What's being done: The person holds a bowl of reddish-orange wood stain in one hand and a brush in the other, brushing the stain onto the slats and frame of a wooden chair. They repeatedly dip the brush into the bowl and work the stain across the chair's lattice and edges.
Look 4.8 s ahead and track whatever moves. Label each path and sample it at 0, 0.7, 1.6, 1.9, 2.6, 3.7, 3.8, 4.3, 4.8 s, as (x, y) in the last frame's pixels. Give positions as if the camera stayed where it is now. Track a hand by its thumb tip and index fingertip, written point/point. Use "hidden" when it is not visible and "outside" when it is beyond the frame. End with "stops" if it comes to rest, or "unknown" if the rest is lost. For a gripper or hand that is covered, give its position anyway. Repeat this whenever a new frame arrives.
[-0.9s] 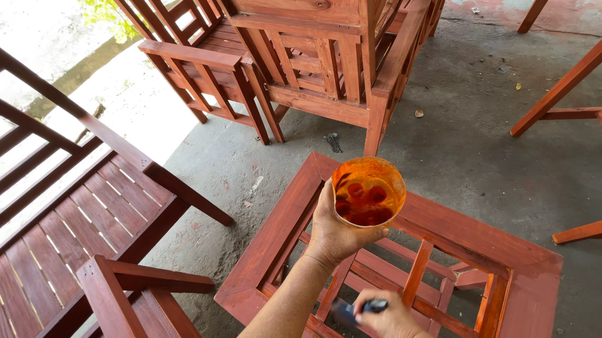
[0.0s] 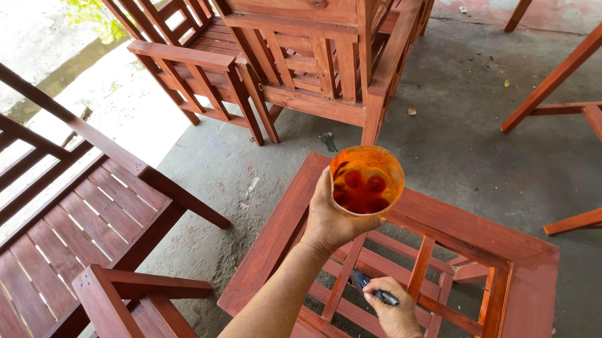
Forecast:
orange plastic stain bowl: (366, 181) (308, 177) (293, 172) (285, 173) (299, 169) (332, 167) (344, 169) (406, 177) (417, 179)
dark-handled paintbrush: (373, 287) (339, 255) (328, 258) (356, 194) (320, 262) (342, 308) (357, 319) outside outside
left hand: (382, 221)/(346, 166) (328, 212)/(295, 161) (312, 203)/(283, 161) (304, 204)/(276, 160) (318, 203)/(287, 155) (350, 207)/(317, 153) (364, 210)/(329, 150) (424, 223)/(390, 158) (439, 224)/(404, 161)
right hand: (361, 291)/(363, 285) (335, 253)/(337, 253) (334, 247)/(336, 248) (354, 188)/(357, 189) (318, 261)/(320, 261) (348, 310)/(346, 302) (364, 320)/(361, 312) outside outside

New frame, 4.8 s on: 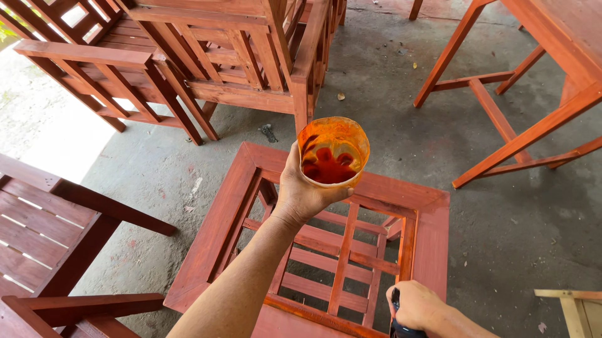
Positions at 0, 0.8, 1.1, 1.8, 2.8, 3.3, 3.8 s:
orange plastic stain bowl: (333, 152) (315, 161) (315, 160) (265, 150) (222, 163) (223, 164) (242, 159)
dark-handled paintbrush: (402, 319) (411, 220) (411, 277) (338, 197) (283, 203) (287, 189) (259, 257)
left hand: (354, 187)/(322, 138) (335, 194)/(305, 149) (335, 192)/(305, 147) (285, 179)/(254, 138) (244, 190)/(211, 153) (246, 191)/(213, 153) (263, 187)/(231, 146)
right hand: (403, 313)/(398, 313) (409, 222)/(405, 224) (403, 257)/(401, 260) (342, 200)/(335, 196) (291, 215)/(285, 216) (296, 197)/(289, 199) (270, 275)/(264, 274)

